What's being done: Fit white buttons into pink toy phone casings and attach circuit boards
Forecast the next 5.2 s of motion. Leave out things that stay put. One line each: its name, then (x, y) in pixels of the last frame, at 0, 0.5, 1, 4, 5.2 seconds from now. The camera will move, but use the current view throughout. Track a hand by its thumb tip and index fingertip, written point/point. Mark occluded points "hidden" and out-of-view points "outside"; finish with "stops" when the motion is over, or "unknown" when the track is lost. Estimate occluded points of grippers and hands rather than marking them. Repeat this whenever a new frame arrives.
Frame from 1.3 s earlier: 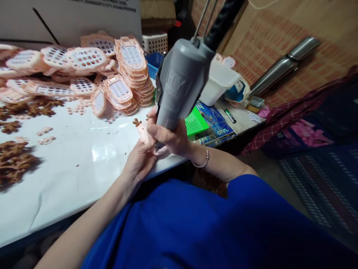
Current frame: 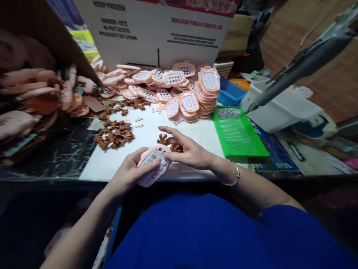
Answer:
pink toy phone with antlers: (153, 164) (48, 183) (42, 193) hidden hidden
pink phone back casing: hidden hidden hidden (112, 118) (174, 127)
green circuit board: hidden hidden hidden (145, 139) (189, 134)
left hand: (161, 160)/(160, 153) (58, 174)/(45, 167) (40, 187)/(27, 178) (105, 95)/(115, 99) (180, 118)/(179, 119)
right hand: (166, 157)/(158, 129) (159, 161)/(156, 151) (157, 160)/(159, 159) (158, 152)/(153, 130) (193, 138)/(195, 133)

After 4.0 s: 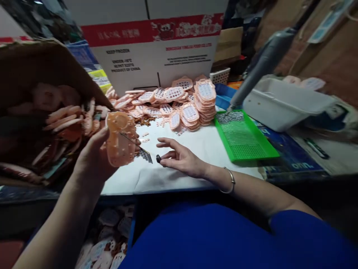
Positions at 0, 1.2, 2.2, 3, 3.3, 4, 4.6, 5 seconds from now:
pink phone back casing: (121, 139) (172, 139) (173, 169) (177, 161) stops
green circuit board: (145, 155) (191, 143) (174, 168) (194, 177) (194, 177) (164, 169) (163, 158) (164, 172)
small round black speaker: (159, 158) hidden (196, 175) (196, 161) (197, 159) (192, 158) (187, 158) (188, 159)
left hand: (114, 123)/(122, 124) (175, 132)/(176, 132) (172, 169)/(166, 159) (178, 160)/(171, 152) (190, 179)/(186, 158) (167, 171)/(163, 166) (167, 161)/(162, 156) (166, 173)/(162, 171)
right hand: (161, 164)/(156, 144) (195, 147)/(197, 142) (196, 176)/(196, 175) (199, 163)/(195, 161) (198, 161)/(195, 158) (193, 158)/(189, 158) (189, 155)/(186, 157) (190, 156)/(185, 158)

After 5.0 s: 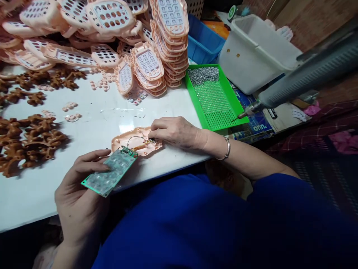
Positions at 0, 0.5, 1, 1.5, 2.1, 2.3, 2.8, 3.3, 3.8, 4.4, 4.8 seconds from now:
pink phone back casing: (137, 143) (137, 143) (137, 143) (137, 143) (145, 138) (148, 135) (149, 138) (150, 140) (146, 138) stops
green circuit board: (110, 172) (115, 171) (113, 169) (131, 153) (169, 124) (173, 124) (173, 126) (175, 128) (175, 136) (174, 127) hidden
left hand: (117, 171)/(107, 171) (117, 170)/(114, 174) (114, 165)/(113, 170) (127, 156)/(107, 138) (153, 136)/(147, 132) (155, 137)/(153, 135) (153, 135)/(153, 135) (153, 137)/(157, 136) (150, 143)/(152, 142) (151, 141)/(152, 142) (149, 142)/(149, 143)
right hand: (154, 135)/(149, 137) (153, 136)/(153, 138) (156, 133)/(149, 134) (144, 151)/(130, 147) (170, 125)/(165, 130) (184, 102)/(169, 124) (180, 136)/(174, 119) (179, 131)/(179, 123) (185, 133)/(172, 132) (182, 128)/(174, 117) (177, 136)/(162, 135)

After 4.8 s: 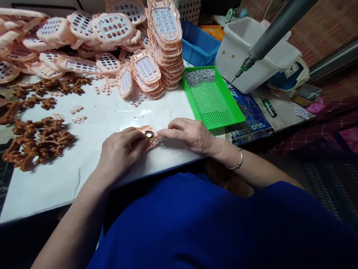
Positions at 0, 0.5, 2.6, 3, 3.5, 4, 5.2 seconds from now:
pink phone back casing: (145, 137) (145, 137) (145, 140) (146, 141) (132, 147) (141, 146) (155, 152)
green circuit board: hidden hidden (140, 125) (138, 127) (135, 132) (146, 139) (157, 148)
left hand: (147, 140)/(147, 142) (148, 138)/(145, 143) (146, 150)/(149, 145) (146, 150)/(148, 145) (131, 158)/(105, 124) (145, 156)/(106, 119) (157, 156)/(130, 128)
right hand: (172, 134)/(158, 133) (164, 134)/(145, 133) (142, 125)/(127, 115) (141, 126)/(126, 117) (135, 128)/(125, 123) (142, 130)/(133, 130) (155, 141)/(146, 143)

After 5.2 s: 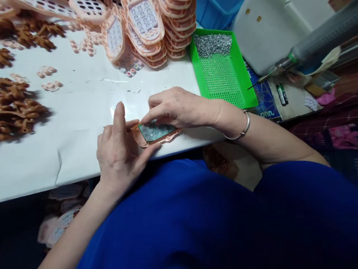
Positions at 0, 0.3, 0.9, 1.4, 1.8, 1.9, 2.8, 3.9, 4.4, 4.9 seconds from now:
pink phone back casing: (154, 135) (154, 135) (154, 135) (153, 136) (156, 137) (157, 137) (155, 134) (153, 129) (157, 127) (162, 125)
green circuit board: (156, 131) (155, 131) (155, 131) (155, 131) (157, 132) (158, 132) (155, 131) (152, 128) (156, 125) (160, 123)
left hand: (156, 140)/(122, 98) (155, 140)/(124, 99) (155, 141)/(123, 99) (156, 141)/(124, 99) (156, 144)/(155, 123) (157, 143)/(157, 126) (153, 141)/(133, 104) (148, 138)/(149, 135) unknown
right hand: (154, 122)/(143, 124) (154, 121)/(143, 124) (154, 122)/(146, 124) (152, 120)/(146, 125) (153, 120)/(146, 124) (154, 120)/(147, 124) (153, 119)/(147, 123) (157, 136)/(161, 127) (158, 131)/(163, 132) unknown

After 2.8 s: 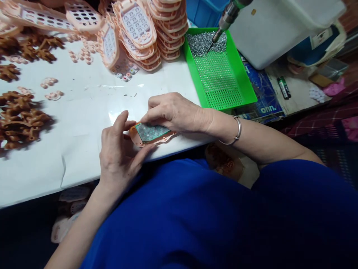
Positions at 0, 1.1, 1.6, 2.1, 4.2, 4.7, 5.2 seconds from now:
grey electric screwdriver: (234, 9) (234, 9) (234, 9) (234, 9) (281, 10) (283, 8) hidden
pink phone back casing: (151, 136) (150, 130) (155, 128) (160, 126) (190, 124) stops
green circuit board: (152, 132) (149, 130) (154, 127) (158, 124) (191, 122) stops
left hand: (150, 143)/(127, 108) (146, 140)/(147, 136) unknown
right hand: (150, 121)/(144, 125) (154, 137)/(159, 128) (155, 132)/(160, 133) unknown

